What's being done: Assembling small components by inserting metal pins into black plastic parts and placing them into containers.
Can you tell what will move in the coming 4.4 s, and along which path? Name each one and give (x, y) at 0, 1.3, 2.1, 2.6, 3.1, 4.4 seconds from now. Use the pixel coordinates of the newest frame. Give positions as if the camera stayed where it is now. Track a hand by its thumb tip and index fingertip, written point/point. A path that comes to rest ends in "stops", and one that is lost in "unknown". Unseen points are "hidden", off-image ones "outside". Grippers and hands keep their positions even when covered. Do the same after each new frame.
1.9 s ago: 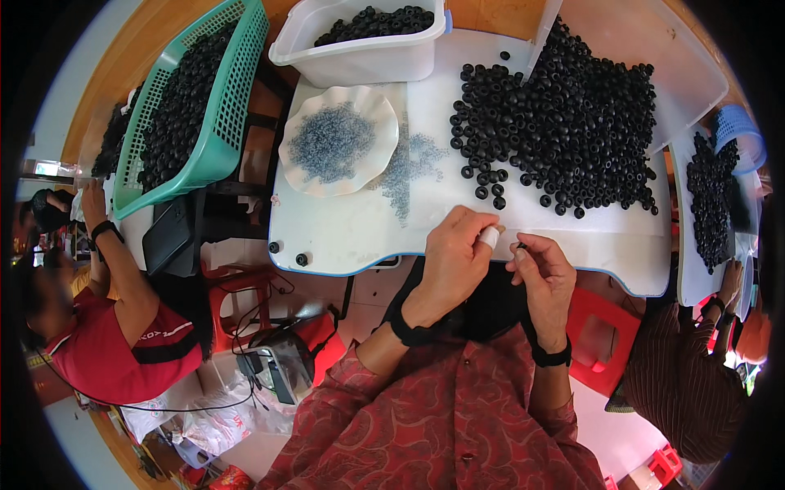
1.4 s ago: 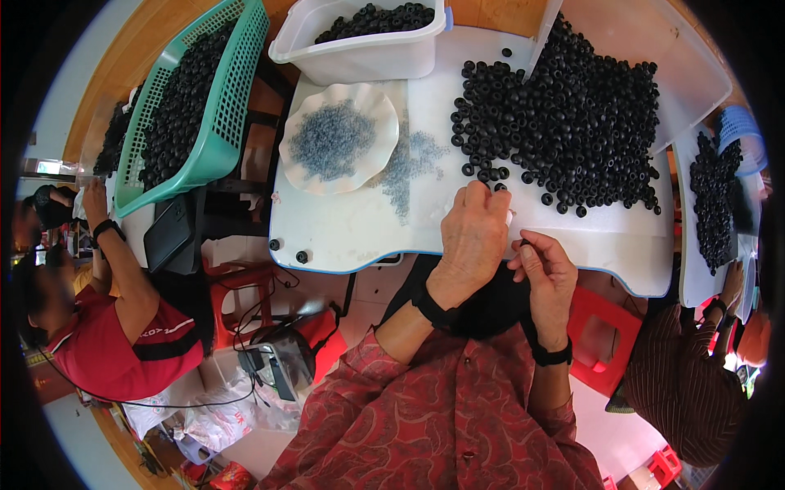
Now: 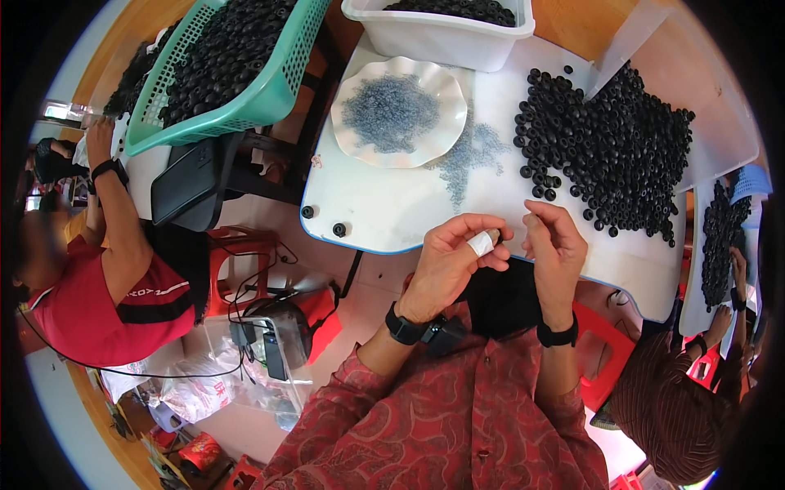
black plastic wheel: (499, 238) (477, 230) (471, 223) (471, 222) (477, 227) (485, 235)
left hand: (489, 236)/(500, 220) (465, 229)/(480, 214) (457, 229)/(470, 206) (456, 228)/(471, 206) (465, 230)/(477, 211) (471, 237)/(489, 220)
right hand: (532, 220)/(529, 209) (514, 189)/(513, 171) (508, 183)/(511, 181) (501, 226)/(500, 232) (489, 234)/(490, 238) (505, 240)/(505, 233)

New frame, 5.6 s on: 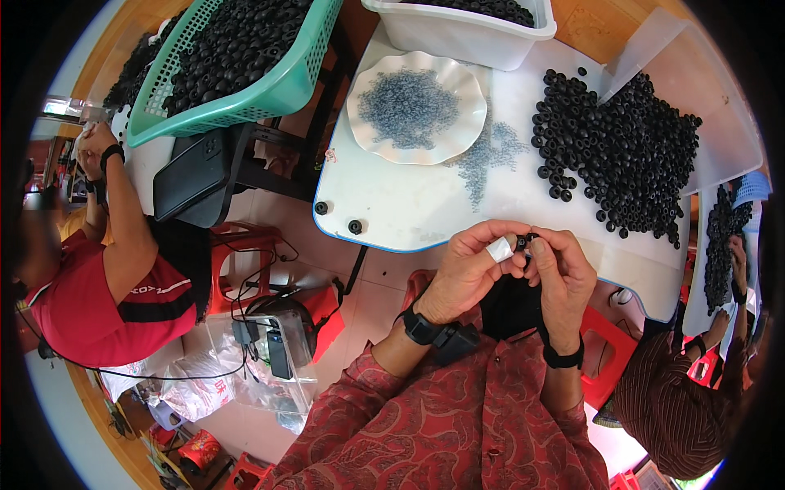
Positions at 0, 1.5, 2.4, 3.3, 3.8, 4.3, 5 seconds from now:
right hand: (538, 244)/(535, 233) (551, 245)/(546, 232) (540, 245)/(541, 233) (537, 247)/(541, 239) (530, 258)/(538, 248) (523, 263)/(531, 256) (525, 264)/(533, 253)

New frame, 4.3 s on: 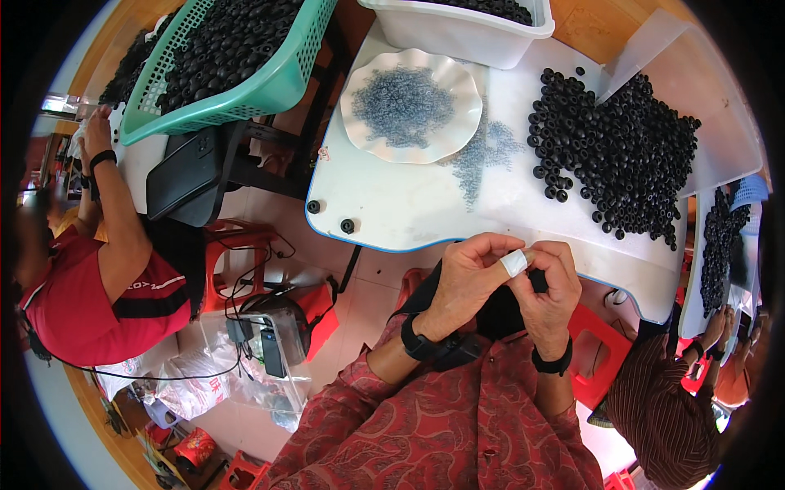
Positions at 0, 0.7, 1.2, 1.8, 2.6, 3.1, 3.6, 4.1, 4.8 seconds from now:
black plastic wheel: hidden hidden (503, 242) (503, 256) (523, 263) (522, 262) (521, 262) (521, 266) (518, 257)
left hand: (519, 258)/(523, 244) (517, 255)/(524, 243) (489, 242)/(496, 244) (485, 255)/(503, 249) (517, 277)/(526, 253) (517, 272)/(523, 249) (509, 284)/(525, 250) (514, 279)/(520, 259) (510, 267)/(508, 263)
right hand: (517, 264)/(526, 257) (519, 265)/(528, 254) (524, 267)/(527, 252) (515, 271)/(516, 251) (489, 277)/(519, 236) (492, 274)/(518, 233) (481, 285)/(524, 228) (488, 279)/(518, 232) (487, 275)/(519, 228)

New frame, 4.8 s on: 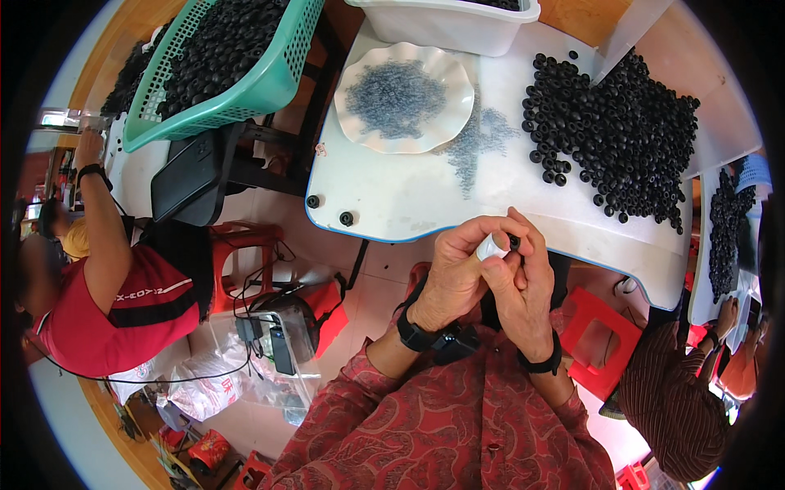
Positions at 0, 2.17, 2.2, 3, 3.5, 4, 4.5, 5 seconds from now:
black plastic wheel: (514, 241) (517, 233) (517, 233) (522, 239) (526, 243) (529, 257) (528, 256) hidden
left hand: (506, 251)/(505, 248) (502, 232)/(516, 220) (503, 232)/(517, 220) (508, 233)/(513, 211) (516, 253)/(519, 213) (530, 295)/(543, 229) (532, 284)/(543, 238) (512, 250)/(524, 230)
right hand: (484, 261)/(515, 213) (509, 253)/(524, 224) (509, 253)/(524, 224) (510, 253)/(524, 217) (518, 256)/(528, 230) (518, 268)/(529, 246) (524, 268)/(532, 246) (532, 262)/(531, 249)

